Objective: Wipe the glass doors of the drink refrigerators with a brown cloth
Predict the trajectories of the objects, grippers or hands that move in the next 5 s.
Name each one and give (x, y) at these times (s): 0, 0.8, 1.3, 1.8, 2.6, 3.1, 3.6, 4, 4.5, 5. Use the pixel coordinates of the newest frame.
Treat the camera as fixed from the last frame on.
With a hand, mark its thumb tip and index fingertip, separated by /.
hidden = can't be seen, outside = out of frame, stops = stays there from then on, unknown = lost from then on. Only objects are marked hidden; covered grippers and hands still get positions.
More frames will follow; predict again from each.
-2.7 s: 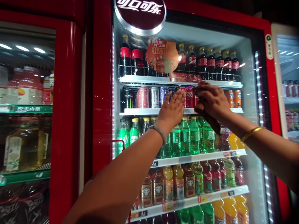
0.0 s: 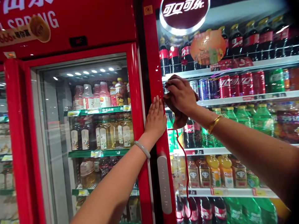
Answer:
brown cloth: (178, 108) (173, 145) (176, 168) (171, 177) hidden hidden hidden hidden hidden hidden
red-framed glass door of Coca-Cola fridge: (231, 131) (231, 131) (231, 131) (231, 131) outside outside hidden hidden hidden hidden
left hand: (164, 114)/(162, 99) (164, 146)/(160, 136) (167, 171)/(158, 159) (166, 173)/(162, 159) unknown
right hand: (171, 94)/(165, 90) (159, 135)/(153, 130) (161, 153)/(156, 151) (163, 158)/(157, 158) unknown

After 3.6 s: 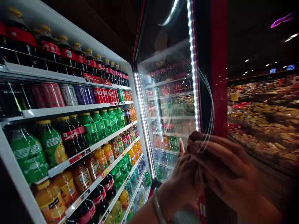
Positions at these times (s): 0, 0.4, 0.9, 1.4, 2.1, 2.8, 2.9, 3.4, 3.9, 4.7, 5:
brown cloth: (210, 165) (231, 157) (244, 133) (220, 120) (212, 106) (219, 89) (217, 95) (215, 90) (221, 70) (197, 88) (206, 74)
red-framed glass door of Coca-Cola fridge: (175, 118) (183, 116) (183, 116) (174, 109) (178, 104) (180, 114) (183, 113) (199, 103) stops
right hand: (203, 163)/(195, 152) (219, 136)/(208, 131) (225, 124)/(219, 120) (208, 110)/(206, 107) (201, 90)/(202, 84) (206, 70)/(203, 65) (205, 73)/(201, 67) (205, 72)/(201, 69) (203, 61)/(202, 59) (189, 74)/(186, 73) (191, 61)/(194, 58)

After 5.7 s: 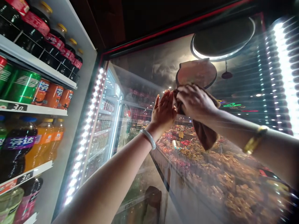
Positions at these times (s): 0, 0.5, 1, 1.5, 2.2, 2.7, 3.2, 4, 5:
brown cloth: (200, 121) (188, 112) (173, 120) (163, 118) (155, 131) (148, 131) (141, 129) (131, 110) (113, 132)
left hand: (173, 108)/(173, 93) (164, 104)/(164, 91) (159, 106)/(161, 92) (150, 104)/(151, 90) (136, 109)/(138, 95) (130, 110)/(133, 97) (124, 110)/(126, 98) (115, 114)/(114, 102) (109, 127)/(110, 116)
right hand: (183, 101)/(176, 97) (178, 93)/(174, 90) (166, 99)/(163, 95) (154, 99)/(154, 91) (149, 113)/(140, 104) (142, 114)/(134, 106) (133, 114)/(127, 109) (122, 98)/(121, 94) (107, 120)/(104, 113)

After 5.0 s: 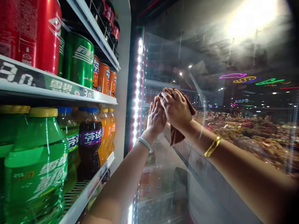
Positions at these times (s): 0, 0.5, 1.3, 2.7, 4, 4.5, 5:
brown cloth: (178, 118) (190, 131) (189, 127) (210, 140) (263, 149) (280, 156) outside
left hand: (164, 113)/(163, 99) (164, 116)/(162, 102) (165, 116)/(162, 101) (189, 128)/(188, 111) (229, 144)/(230, 126) (235, 153)/(236, 136) (266, 169)/(272, 149)
right hand: (167, 103)/(159, 96) (176, 111)/(168, 104) (176, 109)/(169, 103) (197, 126)/(192, 119) (250, 138)/(247, 128) (261, 148)/(260, 137) (289, 164)/(289, 151)

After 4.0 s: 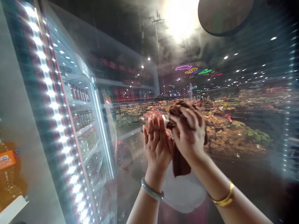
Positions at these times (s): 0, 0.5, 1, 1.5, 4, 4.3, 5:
brown cloth: (184, 134) (194, 136) (213, 138) (219, 152) (264, 199) (244, 184) (224, 203)
left hand: (166, 135)/(161, 119) (172, 141)/(167, 127) (192, 147)/(190, 131) (195, 149)/(192, 133) (219, 189)/(222, 171) (216, 191)/(217, 174) (192, 198)/(190, 180)
right hand: (177, 126)/(173, 117) (185, 131)/(182, 123) (202, 138)/(199, 129) (208, 147)/(204, 140) (243, 193)/(243, 190) (230, 183)/(229, 178) (211, 195)/(206, 191)

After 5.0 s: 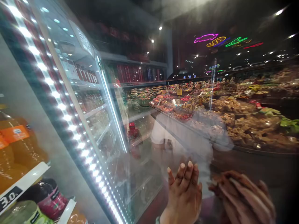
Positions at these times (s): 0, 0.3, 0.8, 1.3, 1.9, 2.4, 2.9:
brown cloth: (236, 196) (205, 180) (186, 182) (175, 165) (180, 159) (147, 156) (133, 153)
left hand: (197, 183)/(197, 167) (187, 183)/(187, 165) (170, 181)/(168, 163) outside/(168, 193) (188, 179)/(181, 162) (149, 164)/(143, 153) (144, 160)/(136, 151)
right hand: (220, 184)/(215, 180) (196, 178)/(190, 176) (181, 182)/(173, 181) (169, 187)/(167, 169) (191, 182)/(191, 156) (167, 160)/(162, 149) (153, 155)/(145, 146)

